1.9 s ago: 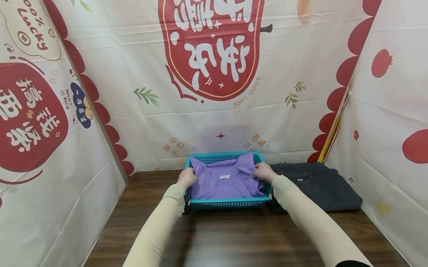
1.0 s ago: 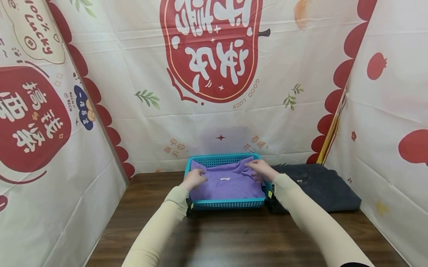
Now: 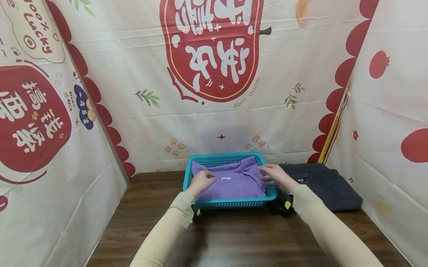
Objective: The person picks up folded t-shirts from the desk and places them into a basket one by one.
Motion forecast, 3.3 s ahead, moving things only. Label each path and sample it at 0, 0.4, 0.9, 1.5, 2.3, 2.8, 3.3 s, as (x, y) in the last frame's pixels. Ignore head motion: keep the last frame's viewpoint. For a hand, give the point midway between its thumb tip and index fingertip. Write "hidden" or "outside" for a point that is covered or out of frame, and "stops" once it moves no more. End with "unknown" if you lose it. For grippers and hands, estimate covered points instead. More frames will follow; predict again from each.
folded black t-shirt: (320, 187) (320, 187) (320, 187) (315, 187) (316, 189) (318, 202) (323, 220)
left hand: (224, 179) (267, 189) (290, 213) (289, 214) (288, 215) (292, 229) (297, 250)
right hand: (267, 168) (317, 181) (362, 202) (354, 203) (347, 209) (354, 224) (365, 243)

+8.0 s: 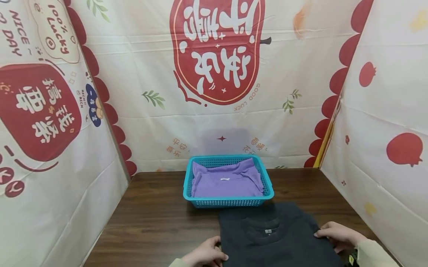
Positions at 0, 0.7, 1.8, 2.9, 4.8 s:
folded black t-shirt: (276, 242) (246, 243) (233, 242) (233, 242) (234, 233)
left hand: (235, 252) (205, 252) (183, 240) (199, 235) (196, 223)

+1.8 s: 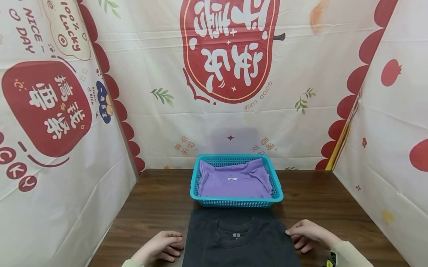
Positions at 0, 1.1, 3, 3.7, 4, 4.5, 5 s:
folded black t-shirt: (239, 244) (239, 244) (241, 236) (239, 217) (238, 206) (238, 186) (236, 173)
left hand: (189, 239) (206, 235) (202, 224) (201, 204) (200, 193) (203, 174) (205, 162)
right hand: (295, 234) (281, 235) (291, 228) (287, 204) (284, 191) (281, 171) (277, 158)

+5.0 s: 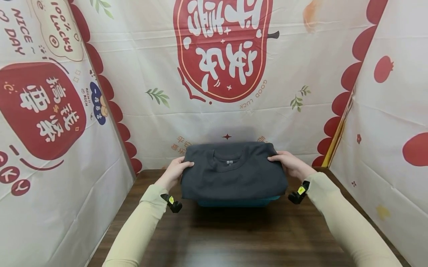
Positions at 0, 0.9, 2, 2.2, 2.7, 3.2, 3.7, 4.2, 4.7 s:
folded black t-shirt: (233, 172) (233, 174) (232, 177) (232, 178) stops
left hand: (201, 162) (208, 162) (209, 167) (209, 168) (207, 169) (208, 167) (217, 174) (217, 176) (201, 162)
right hand: (274, 156) (270, 160) (266, 165) (266, 167) (265, 169) (267, 164) (261, 171) (261, 172) (282, 162)

